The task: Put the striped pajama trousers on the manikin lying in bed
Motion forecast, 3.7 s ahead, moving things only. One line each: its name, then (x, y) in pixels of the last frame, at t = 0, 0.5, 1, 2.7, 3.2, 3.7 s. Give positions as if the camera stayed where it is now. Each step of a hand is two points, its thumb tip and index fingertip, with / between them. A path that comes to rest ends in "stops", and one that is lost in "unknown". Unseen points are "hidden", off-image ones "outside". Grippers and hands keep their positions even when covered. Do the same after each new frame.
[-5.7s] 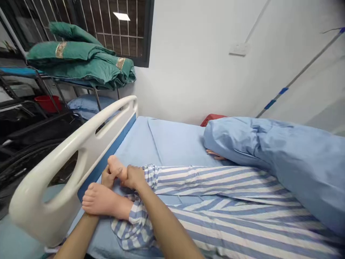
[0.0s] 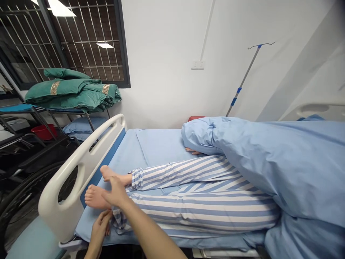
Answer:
right hand: (104, 192)/(105, 180) (140, 195)/(140, 192) (139, 196)/(140, 194) (139, 197)/(140, 194) (139, 196)/(139, 194) (131, 165)/(133, 170)

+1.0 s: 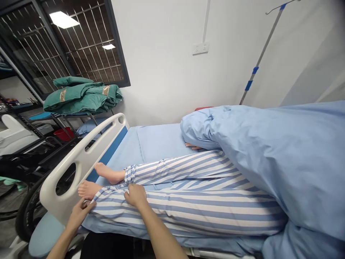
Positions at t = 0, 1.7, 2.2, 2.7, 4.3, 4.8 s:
left hand: (97, 201)/(93, 201) (122, 167)/(121, 172) (126, 166)/(127, 169) (126, 169)/(127, 168) (135, 151)/(136, 157) (138, 156)/(139, 162)
right hand: (127, 192)/(130, 190) (126, 193)/(129, 190) (127, 192)/(128, 190) (124, 162)/(125, 167) unknown

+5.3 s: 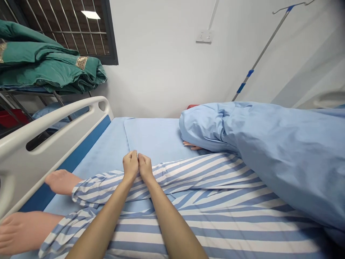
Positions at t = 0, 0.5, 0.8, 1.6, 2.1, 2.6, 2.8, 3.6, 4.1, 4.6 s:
left hand: (135, 151)/(135, 160) (141, 156)/(141, 165) (144, 156)/(143, 165) (158, 155)/(157, 163) (161, 156)/(160, 164) (171, 151)/(172, 159) (170, 152)/(171, 160) (185, 143)/(185, 150) (186, 148)/(186, 155) (192, 148)/(192, 154)
right hand: (139, 153)/(139, 162) (145, 150)/(145, 158) (148, 153)/(148, 162) (162, 149)/(162, 156) (166, 151)/(166, 160) (176, 146)/(175, 154) (175, 146)/(174, 154) (187, 144)/(185, 153) (190, 143)/(190, 152) (196, 145)/(195, 154)

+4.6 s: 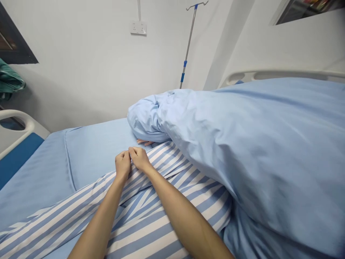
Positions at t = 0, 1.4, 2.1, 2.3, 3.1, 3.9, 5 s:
left hand: (129, 151)/(129, 158) (144, 140)/(143, 147) (149, 140)/(151, 148) (150, 137)/(151, 143) (148, 144)/(146, 153) (6, 219)/outside outside
right hand: (130, 147)/(132, 157) (146, 139)/(146, 147) (151, 136)/(150, 144) (152, 135)/(151, 144) (158, 134)/(158, 142) unknown

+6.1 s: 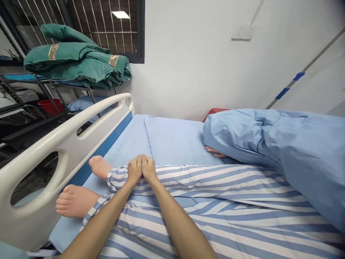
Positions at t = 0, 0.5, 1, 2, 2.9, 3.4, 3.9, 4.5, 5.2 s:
left hand: (141, 155)/(142, 163) (146, 154)/(146, 162) (148, 158)/(150, 163) (153, 151)/(154, 161) (155, 152)/(156, 163) (162, 145)/(162, 157) (160, 152)/(161, 161) (168, 152)/(168, 163) (172, 148)/(172, 158)
right hand: (143, 154)/(142, 164) (150, 151)/(148, 161) (144, 151)/(146, 162) (160, 150)/(160, 159) (160, 153)/(159, 161) (166, 151)/(163, 159) (165, 150)/(165, 159) (171, 151)/(170, 160) (178, 150)/(177, 158)

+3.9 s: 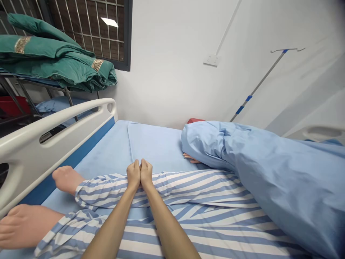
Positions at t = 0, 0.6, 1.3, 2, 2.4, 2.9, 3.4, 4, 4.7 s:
left hand: (138, 160)/(139, 170) (146, 161)/(146, 171) (150, 156)/(150, 166) (154, 158)/(154, 169) (166, 154)/(163, 163) (160, 161)/(162, 169) (161, 161)/(164, 169) (176, 154)/(175, 162) (172, 159)/(174, 167)
right hand: (143, 158)/(143, 167) (148, 159)/(148, 168) (155, 158)/(154, 166) (155, 159)/(153, 167) (161, 159)/(157, 165) (164, 157)/(163, 165) (166, 158)/(164, 168) (179, 156)/(174, 163) (174, 157)/(174, 166)

